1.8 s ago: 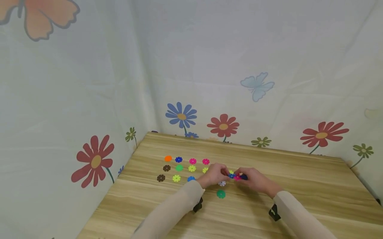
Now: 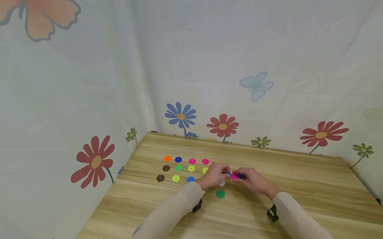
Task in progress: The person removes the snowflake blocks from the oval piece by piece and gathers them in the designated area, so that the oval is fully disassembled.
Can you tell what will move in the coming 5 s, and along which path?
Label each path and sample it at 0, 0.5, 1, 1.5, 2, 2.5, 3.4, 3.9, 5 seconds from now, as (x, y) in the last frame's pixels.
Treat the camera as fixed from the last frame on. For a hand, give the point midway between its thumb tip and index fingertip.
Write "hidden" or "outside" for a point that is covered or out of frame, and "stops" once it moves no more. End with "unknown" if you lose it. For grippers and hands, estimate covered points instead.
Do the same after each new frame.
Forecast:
light blue snowflake block: (229, 175) (228, 175) (229, 177) (230, 182) (232, 185) (234, 185) stops
pink snowflake block: (234, 177) (235, 176) (240, 174) (243, 174) (244, 174) (245, 175) (242, 175) (238, 176) (234, 175)
dark blue snowflake block: (241, 176) (242, 176) (247, 174) (249, 173) (250, 173) (251, 175) (249, 175) (245, 176) (241, 174)
left hand: (226, 174) (226, 174) (226, 175) (226, 179) (227, 183) (229, 183) (227, 179) (228, 175) (227, 172)
right hand: (228, 175) (230, 175) (235, 173) (237, 173) (238, 173) (238, 174) (236, 174) (232, 175) (233, 174)

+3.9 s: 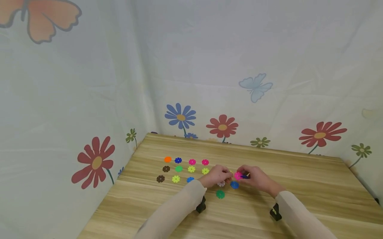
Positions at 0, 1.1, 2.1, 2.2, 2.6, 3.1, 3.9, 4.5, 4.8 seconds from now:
pink snowflake block: (238, 176) (234, 175) (233, 174) (233, 174) (232, 175) (231, 175) (233, 191) (239, 198) (240, 199)
left hand: (228, 175) (227, 172) (229, 171) (229, 171) (227, 172) (226, 173) (229, 187) (235, 195) (236, 198)
right hand: (232, 175) (233, 175) (233, 174) (232, 174) (231, 175) (231, 176) (239, 173) (243, 174) (245, 174)

